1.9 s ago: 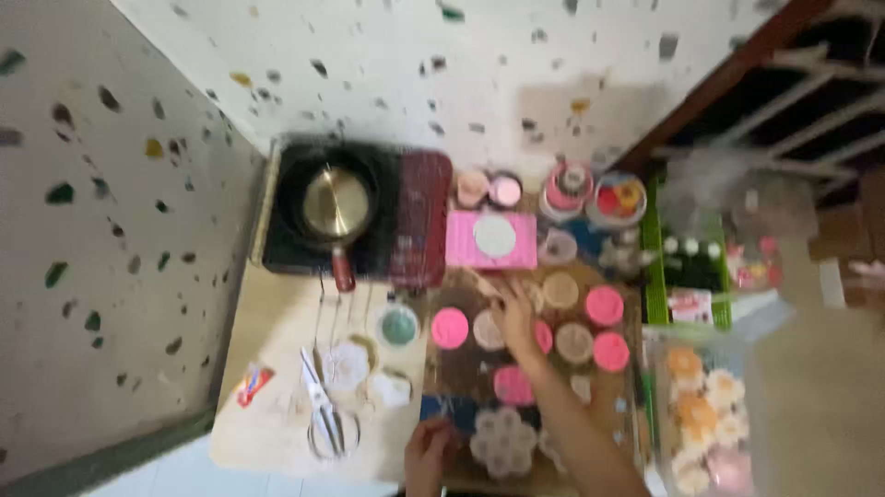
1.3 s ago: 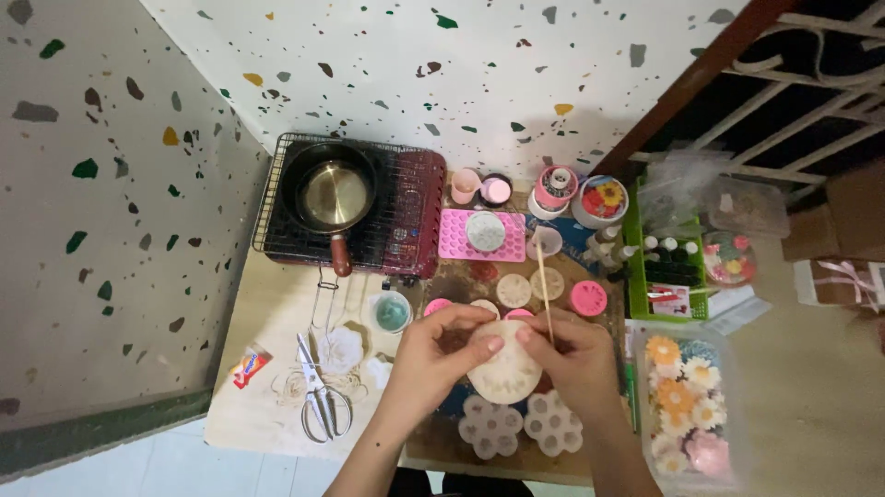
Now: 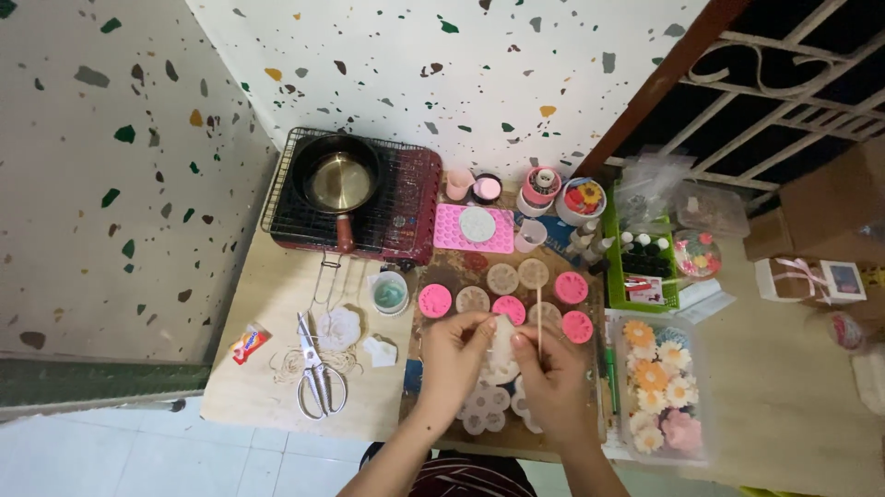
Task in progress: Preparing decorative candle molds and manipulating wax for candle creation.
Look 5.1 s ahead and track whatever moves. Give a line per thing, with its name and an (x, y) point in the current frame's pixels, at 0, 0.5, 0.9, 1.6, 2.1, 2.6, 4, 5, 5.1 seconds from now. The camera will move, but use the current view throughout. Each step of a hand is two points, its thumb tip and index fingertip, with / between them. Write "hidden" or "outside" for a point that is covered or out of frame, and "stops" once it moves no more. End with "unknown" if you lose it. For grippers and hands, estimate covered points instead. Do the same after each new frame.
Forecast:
thin wooden skewer: (539, 311) (535, 292) (539, 260) (570, 279) (555, 288) (554, 268) hidden (508, 265) (496, 271)
round cream silicone mold: (501, 351) (505, 331) (507, 315) (512, 342) (508, 347) (502, 332) (480, 293) (461, 316) (462, 317)
left hand: (493, 323)/(493, 322) (471, 305)/(482, 309) (490, 316)/(487, 297) (500, 328)/(503, 308) (497, 334)/(505, 308) (485, 318)/(491, 299) (460, 264)/(494, 274) (447, 292)/(456, 303) (446, 292)/(451, 304)
right hand: (516, 342)/(509, 337) (517, 322)/(512, 320) (525, 308)/(524, 303) (536, 320)/(531, 311) (528, 333)/(529, 323) (521, 333)/(526, 316) (479, 322)/(489, 303) (479, 303)/(483, 281) (481, 305)/(475, 295)

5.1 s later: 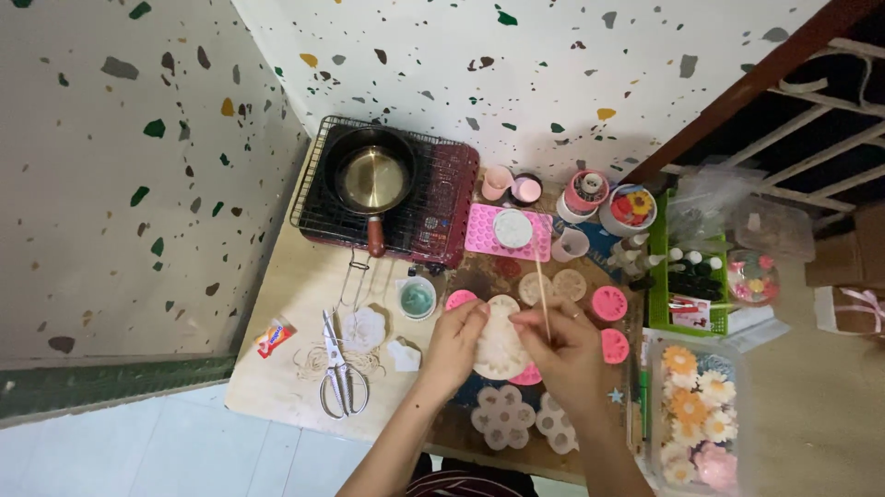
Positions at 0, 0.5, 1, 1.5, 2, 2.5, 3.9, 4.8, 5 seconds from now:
thin wooden skewer: (542, 294) (594, 301) (590, 288) (633, 266) (526, 249) (528, 274) (544, 372) (570, 329) (595, 326)
round cream silicone mold: (499, 338) (507, 365) (509, 383) (489, 309) (489, 287) (494, 280) stops
left hand: (483, 310)/(488, 321) (500, 326)/(506, 332) (504, 343)/(502, 349) (467, 286)/(466, 291) (483, 261)/(485, 260) (457, 352)/(457, 342) (449, 358)/(438, 348) (547, 348)/(551, 333) (524, 290)/(522, 276)
right hand: (522, 330)/(517, 319) (526, 346)/(537, 344) (524, 361)/(550, 359) (566, 310)/(573, 304) (505, 288)/(505, 287) (503, 285)/(510, 291) (529, 398)/(518, 402) (555, 360)/(553, 356) (573, 353)/(570, 351)

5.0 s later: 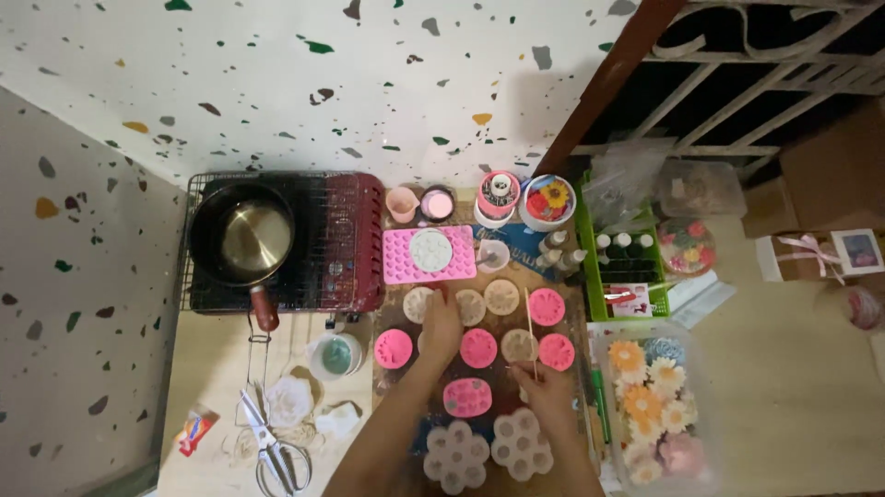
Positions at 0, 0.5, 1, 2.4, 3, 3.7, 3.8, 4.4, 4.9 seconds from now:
thin wooden skewer: (531, 334) (551, 321) (565, 397) (488, 388) (614, 435) (562, 418) (567, 414) (455, 298) (438, 299)
round beige silicone mold: (469, 306) (463, 305) (520, 427) (489, 432) (471, 316) (467, 310) (464, 311) (456, 309) (456, 306)
left hand: (453, 310)/(449, 294) (460, 309)/(451, 300) (507, 444)/(505, 413) (494, 459)/(487, 441) (465, 305)/(462, 295) (461, 312)/(453, 286) (441, 316)/(442, 298) (379, 474)/(380, 461) (376, 454)/(377, 443)
right hand: (512, 370)/(511, 367) (527, 362)/(525, 355) (555, 458)/(561, 434) (501, 448)/(504, 428) (589, 457)/(596, 448) (558, 444)/(559, 441) (552, 446)/(557, 438) (456, 314)/(459, 305) (461, 310)/(464, 299)

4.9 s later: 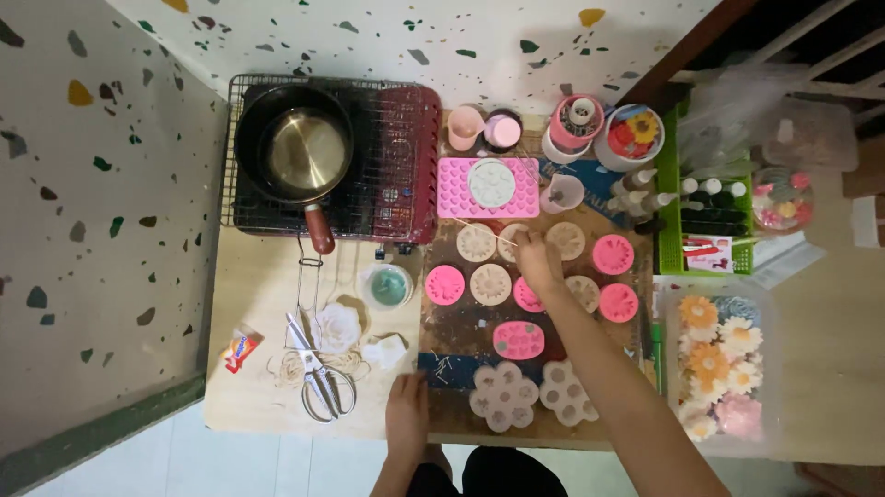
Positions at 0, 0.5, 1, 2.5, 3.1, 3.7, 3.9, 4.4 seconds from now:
thin wooden skewer: (487, 233) (485, 340) (477, 335) (479, 361) stops
round tan silicone mold: (564, 240) (564, 240) (564, 240) (616, 268) (686, 388) (676, 408) (677, 411) (672, 414)
left hand: (422, 383)/(422, 372) (429, 362)/(432, 347) (479, 369)/(483, 354) (595, 271)/(593, 261) (644, 389)/(645, 362) (638, 413)/(641, 389) (644, 427)/(641, 396) (640, 432)/(640, 400)
right hand: (516, 246)/(519, 236) (483, 370)/(486, 377) (486, 379)/(487, 362) (676, 338)/(677, 329) (705, 410)/(779, 394) (696, 429)/(767, 427) (689, 432)/(757, 429) (680, 432)/(737, 424)

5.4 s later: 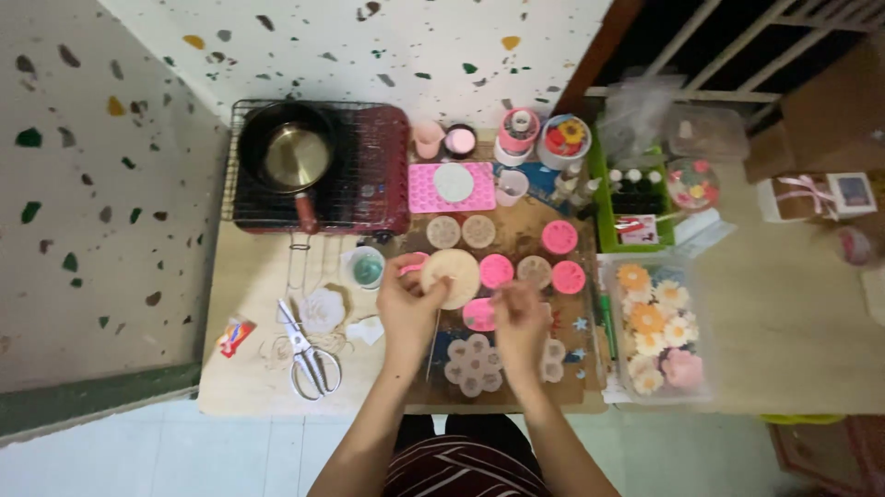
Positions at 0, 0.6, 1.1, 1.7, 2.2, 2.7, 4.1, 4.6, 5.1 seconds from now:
thin wooden skewer: (433, 348) (504, 337) (607, 321) (633, 363) (633, 364) (613, 351) (694, 401) (618, 361) (616, 359)
round tan silicone mold: (449, 277) (416, 302) (492, 338) (537, 361) (542, 353) (544, 338) (551, 332) (550, 330) (547, 326)
left hand: (447, 281)/(424, 260) (404, 301)/(377, 279) (485, 338)/(479, 284) (533, 364)/(529, 305) (531, 356)/(527, 298) (535, 326)/(527, 297) (532, 324)/(524, 298) (533, 325)/(516, 293) (530, 323)/(512, 293)
right hand: (498, 297)/(501, 290) (423, 335)/(427, 322) (546, 339)/(559, 326) (583, 367)/(601, 360) (575, 358)/(584, 354) (603, 349)/(593, 342) (605, 358)/(620, 360) (606, 357)/(621, 358) (598, 351)/(612, 351)

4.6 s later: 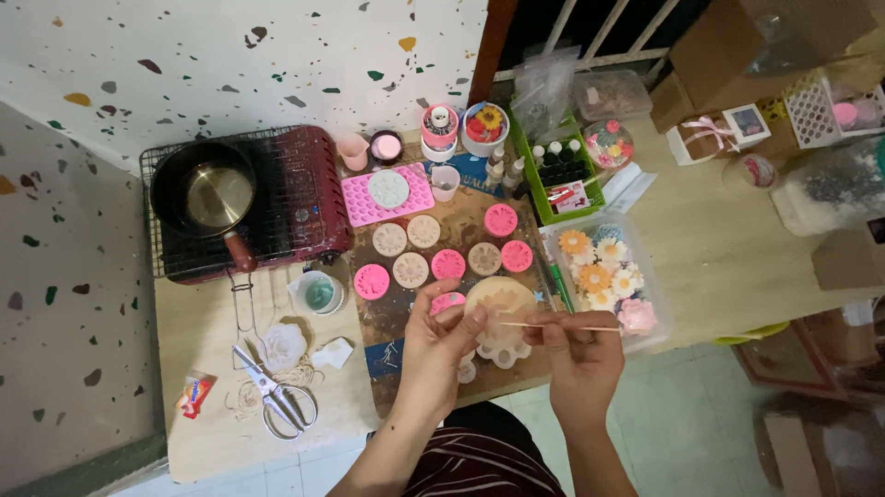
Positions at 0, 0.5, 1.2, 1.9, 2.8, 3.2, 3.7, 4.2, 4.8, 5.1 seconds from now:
thin wooden skewer: (560, 326) (558, 324) (468, 285) (496, 229) (470, 189) (506, 192) (498, 301) (473, 310) (469, 301) (526, 269)
round tan silicone mold: (499, 312) (497, 309) (467, 285) (466, 259) (463, 224) stops
left hand: (479, 311)/(460, 284) (477, 309)/(457, 285) (454, 290)/(435, 277) (447, 268)/(434, 260) (352, 397)/(355, 393) (361, 382)/(356, 378) (387, 340)/(377, 332) (399, 347)/(386, 340) (435, 331)/(425, 320) (494, 299)/(497, 296)
right hand: (552, 325)/(566, 322) (544, 321)/(556, 318) (476, 295)/(477, 274) (477, 262)/(478, 260) (468, 218)/(474, 212) (495, 222)/(494, 235) (494, 332)/(496, 337) (472, 339)/(474, 337) (460, 334)/(458, 332) (503, 301)/(501, 297)

